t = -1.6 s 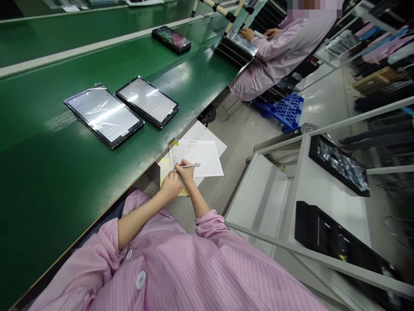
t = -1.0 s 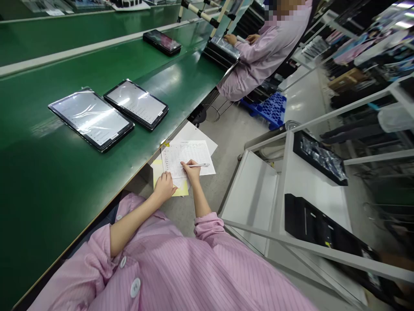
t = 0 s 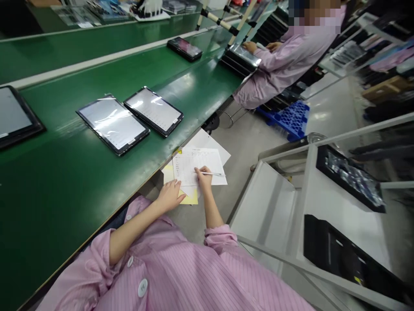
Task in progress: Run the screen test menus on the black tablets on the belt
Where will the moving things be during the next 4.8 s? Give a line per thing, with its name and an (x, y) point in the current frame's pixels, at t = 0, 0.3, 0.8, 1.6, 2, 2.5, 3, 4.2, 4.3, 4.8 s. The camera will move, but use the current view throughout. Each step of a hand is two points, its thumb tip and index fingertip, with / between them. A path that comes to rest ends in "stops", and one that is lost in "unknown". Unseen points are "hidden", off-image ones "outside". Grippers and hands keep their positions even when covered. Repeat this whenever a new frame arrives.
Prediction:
silver pen: (210, 174) (189, 161) hidden hidden (177, 161) stops
black tablet: hidden outside outside outside outside (14, 242) (14, 242) (22, 238) (20, 238) (18, 240)
black tablet: (13, 115) (13, 115) (13, 115) (13, 125) (41, 146) (89, 184) stops
left hand: (183, 195)/(181, 183) (111, 182)/(117, 170) outside unknown
right hand: (194, 168)/(199, 173) (202, 158)/(199, 153) (51, 132)/(52, 132) (35, 132)/(50, 133) (62, 161)/(77, 161) (132, 194)/(146, 203) (88, 211)/(84, 203) (103, 188)/(103, 170) (102, 188)/(102, 169) (102, 186)/(99, 167)

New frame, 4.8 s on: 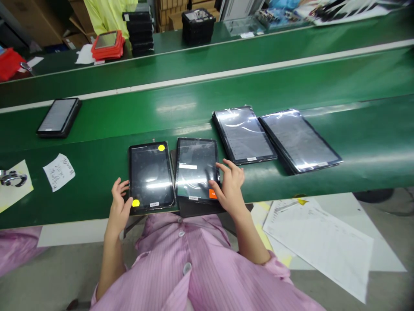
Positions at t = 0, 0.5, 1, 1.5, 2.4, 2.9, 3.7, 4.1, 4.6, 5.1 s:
left hand: (132, 196)/(121, 178) (142, 185)/(141, 182) (124, 206)/(129, 182) (144, 187)/(139, 177) (145, 190)/(138, 179) (133, 187)/(135, 189) (122, 201)/(124, 176) (132, 196)/(133, 177) (134, 190)/(130, 168) (173, 166)/(173, 143)
right hand: (210, 179)/(215, 163) (203, 181)/(204, 167) (197, 179)/(194, 168) (200, 180)/(197, 168) (205, 180)/(203, 169) (211, 182)/(208, 169) (201, 180)/(198, 168) (207, 176)/(210, 161) (215, 178)/(219, 162) (197, 149)/(198, 138)

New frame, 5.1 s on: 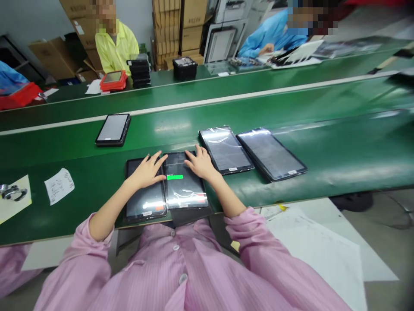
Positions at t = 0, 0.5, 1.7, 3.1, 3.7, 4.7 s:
left hand: (165, 177)/(166, 157) (159, 179)/(160, 166) (159, 155)/(155, 157) (155, 154)/(153, 152) (159, 166)/(152, 158) (149, 184)/(153, 153)
right hand: (187, 162)/(187, 153) (190, 159)/(187, 160) (183, 149)/(191, 149) (196, 159)/(195, 153) (198, 167)/(197, 165) (190, 172)/(195, 162)

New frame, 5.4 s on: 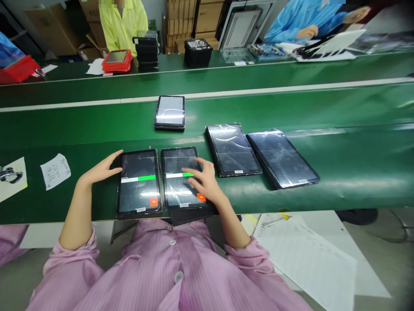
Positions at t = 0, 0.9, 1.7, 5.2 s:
black tablet: (139, 181) (138, 185) (140, 184) (168, 126)
black tablet: (183, 177) (185, 179) (184, 181) (167, 104)
black tablet: (283, 158) (283, 158) (283, 158) (183, 166)
black tablet: (170, 111) (170, 111) (170, 111) (214, 112)
left hand: (124, 167)/(124, 150) (162, 161)/(159, 155) (127, 202)/(114, 186) (174, 162)/(174, 166)
right hand: (186, 179)/(183, 169) (198, 158)/(197, 153) (193, 171)/(191, 171) (229, 110)/(219, 115)

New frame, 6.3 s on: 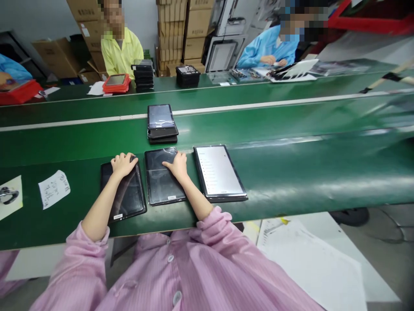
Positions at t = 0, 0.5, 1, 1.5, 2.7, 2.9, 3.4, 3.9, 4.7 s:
black tablet: (124, 189) (121, 198) stops
black tablet: (165, 175) (166, 179) (168, 189) stops
left hand: (136, 158)/(133, 157) (148, 157)/(150, 154) (130, 176)/(132, 173) (98, 187)/(107, 182) (118, 200)/(118, 187) (107, 179)/(108, 166) (94, 225)/(91, 208) (104, 225)/(104, 211) (101, 219)/(97, 203)
right hand: (160, 161)/(173, 149) (164, 167)/(177, 156) (175, 176)/(175, 166) (173, 179)/(171, 178) (237, 192)/(232, 190) (214, 193)/(209, 190) (215, 201)/(211, 196) (164, 209)/(161, 195) (206, 190)/(214, 176)

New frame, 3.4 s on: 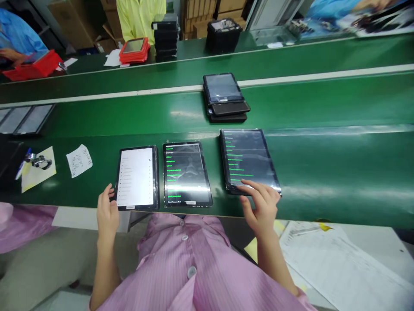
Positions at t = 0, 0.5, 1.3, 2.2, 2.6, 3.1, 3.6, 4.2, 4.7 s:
left hand: (113, 199)/(111, 184) (122, 201)/(123, 188) (120, 195)/(116, 180) (122, 190)/(119, 175) (121, 188)/(117, 174) (123, 190)/(117, 174) (133, 183)/(130, 164) (145, 154)/(143, 145) (142, 156)/(142, 146)
right hand: (242, 195)/(236, 188) (180, 195)/(178, 180) (231, 180)/(242, 166) (179, 184)/(184, 167) (245, 184)/(262, 168) (240, 173)/(243, 162) (252, 171)/(248, 161) (254, 139)/(255, 126) (236, 143)/(233, 135)

